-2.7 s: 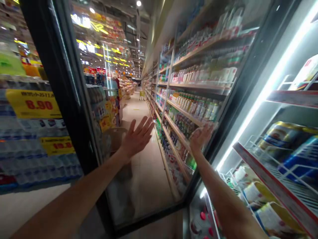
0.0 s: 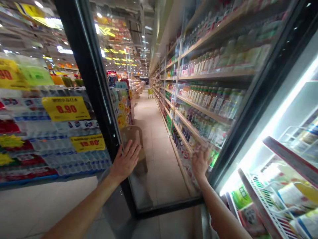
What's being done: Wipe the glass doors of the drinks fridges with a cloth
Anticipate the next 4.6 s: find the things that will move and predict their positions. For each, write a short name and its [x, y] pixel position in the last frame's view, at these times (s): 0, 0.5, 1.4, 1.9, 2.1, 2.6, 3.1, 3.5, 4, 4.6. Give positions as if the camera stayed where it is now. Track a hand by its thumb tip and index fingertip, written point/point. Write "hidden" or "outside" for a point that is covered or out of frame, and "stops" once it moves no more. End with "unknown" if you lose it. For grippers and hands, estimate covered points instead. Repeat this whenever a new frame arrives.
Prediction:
small pale wiping cloth: [203, 153] [193, 140] [217, 108] [215, 93] [188, 104] [184, 93] [211, 54] [262, 66] [258, 45] [259, 4]
left hand: [137, 157]/[142, 146] [136, 160]/[141, 149] [151, 128]/[147, 113] [151, 126]/[149, 111] [150, 126]/[149, 111] [149, 127]/[150, 113] [145, 77]/[135, 44] [146, 82]/[136, 47] [144, 82]/[136, 51] [143, 82]/[135, 55]
right hand: [195, 153]/[199, 145] [187, 147]/[189, 137] [207, 115]/[217, 102] [205, 105]/[211, 89] [184, 118]/[178, 106] [181, 108]/[176, 94] [197, 79]/[201, 53] [248, 65]/[262, 51] [241, 51]/[258, 28] [235, 25]/outside

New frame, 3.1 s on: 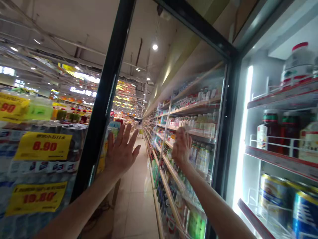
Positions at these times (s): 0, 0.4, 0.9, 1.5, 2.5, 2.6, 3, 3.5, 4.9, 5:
small pale wiping cloth: [182, 133] [215, 141] [208, 130] [202, 115] [152, 122] [164, 119] [193, 124] [198, 125] [153, 123] [162, 137]
left hand: [140, 143]/[138, 128] [140, 146]/[138, 129] [139, 145]/[138, 130] [138, 145]/[137, 130] [136, 125]/[133, 110] [136, 125]/[133, 110] [136, 125]/[134, 110] [135, 132]/[133, 116] [159, 130]/[158, 115] [164, 144]/[167, 131]
right hand: [175, 145]/[176, 132] [207, 139]/[213, 132] [200, 132]/[206, 123] [194, 120]/[197, 110] [151, 135]/[145, 123] [163, 133]/[159, 121] [186, 131]/[190, 120] [190, 128]/[197, 118] [182, 142]/[188, 132] [181, 142]/[187, 132]

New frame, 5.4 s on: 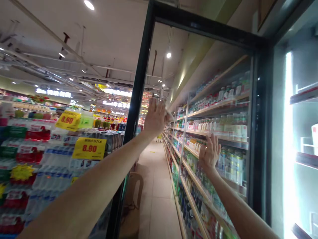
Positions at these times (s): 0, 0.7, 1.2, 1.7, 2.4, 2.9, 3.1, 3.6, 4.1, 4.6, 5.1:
small pale wiping cloth: [163, 110] [186, 150] [180, 134] [178, 129] [179, 168] [173, 168] [160, 122] [159, 122] [160, 122] [177, 127] [182, 125]
left hand: [167, 117]/[168, 106] [184, 157]/[191, 148] [183, 144]/[186, 133] [182, 138]/[183, 127] [177, 178]/[184, 170] [170, 172]/[178, 166] [162, 132]/[165, 122] [161, 130]/[165, 120] [163, 131]/[166, 120] [176, 137]/[181, 127] [184, 134]/[188, 124]
right hand: [203, 146]/[206, 136] [201, 150]/[204, 140] [201, 150]/[204, 141] [201, 150]/[205, 140] [202, 151]/[204, 141] [202, 152]/[204, 142] stops

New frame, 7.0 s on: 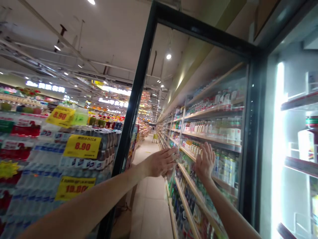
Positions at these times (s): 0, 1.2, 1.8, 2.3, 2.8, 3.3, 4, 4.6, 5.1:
small pale wiping cloth: [173, 159] [240, 144] [225, 138] [242, 149] [213, 148] [182, 156] [232, 171] [215, 166] [232, 152]
left hand: [170, 163]/[177, 157] [168, 143]/[165, 125] [167, 142]/[164, 125] [167, 142]/[164, 126] [165, 149]/[165, 134] [166, 160]/[167, 144] [164, 161]/[166, 146] stops
right hand: [199, 154]/[201, 144] [229, 142]/[234, 135] [215, 140]/[219, 134] [231, 145]/[237, 139] [207, 157]/[210, 148] [180, 172]/[177, 162] [224, 173]/[229, 165] [207, 171]/[211, 161] [237, 149]/[234, 148]

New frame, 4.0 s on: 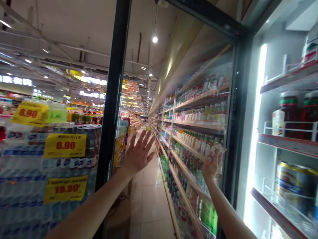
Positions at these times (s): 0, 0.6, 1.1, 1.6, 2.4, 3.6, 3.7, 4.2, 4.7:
small pale wiping cloth: [217, 153] [202, 150] [217, 136] [194, 138] [200, 146] [209, 143] [225, 141] [198, 121] [168, 109]
left hand: [154, 151]/[155, 136] [154, 151]/[155, 136] [154, 151]/[155, 137] [154, 151]/[155, 137] [153, 151]/[154, 138] [153, 155]/[154, 141] [153, 155]/[154, 140] [149, 141]/[150, 127] [151, 125]/[147, 109]
right hand: [210, 155]/[214, 148] [195, 155]/[199, 146] [221, 133]/[219, 132] [186, 143]/[187, 135] [192, 151]/[193, 142] [204, 144]/[206, 136] [221, 135]/[224, 130] [192, 126]/[193, 116] [166, 118]/[161, 108]

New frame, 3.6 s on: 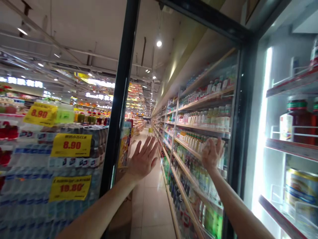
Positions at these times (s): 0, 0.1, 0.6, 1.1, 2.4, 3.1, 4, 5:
small pale wiping cloth: [214, 147] [230, 145] [203, 124] [173, 112] [170, 99] [207, 110] [181, 123] [217, 144]
left hand: [157, 157]/[158, 143] [157, 157]/[159, 143] [153, 144]/[154, 130] [155, 127]/[153, 111] [154, 130]/[151, 115] [149, 118]/[146, 102] [149, 118]/[145, 102] [156, 140]/[154, 123]
right hand: [208, 147]/[210, 139] [226, 139]/[229, 134] [196, 129]/[197, 119] [170, 121]/[166, 111] [164, 108]/[161, 98] [201, 110]/[203, 102] [176, 129]/[175, 118] [213, 142]/[216, 133]

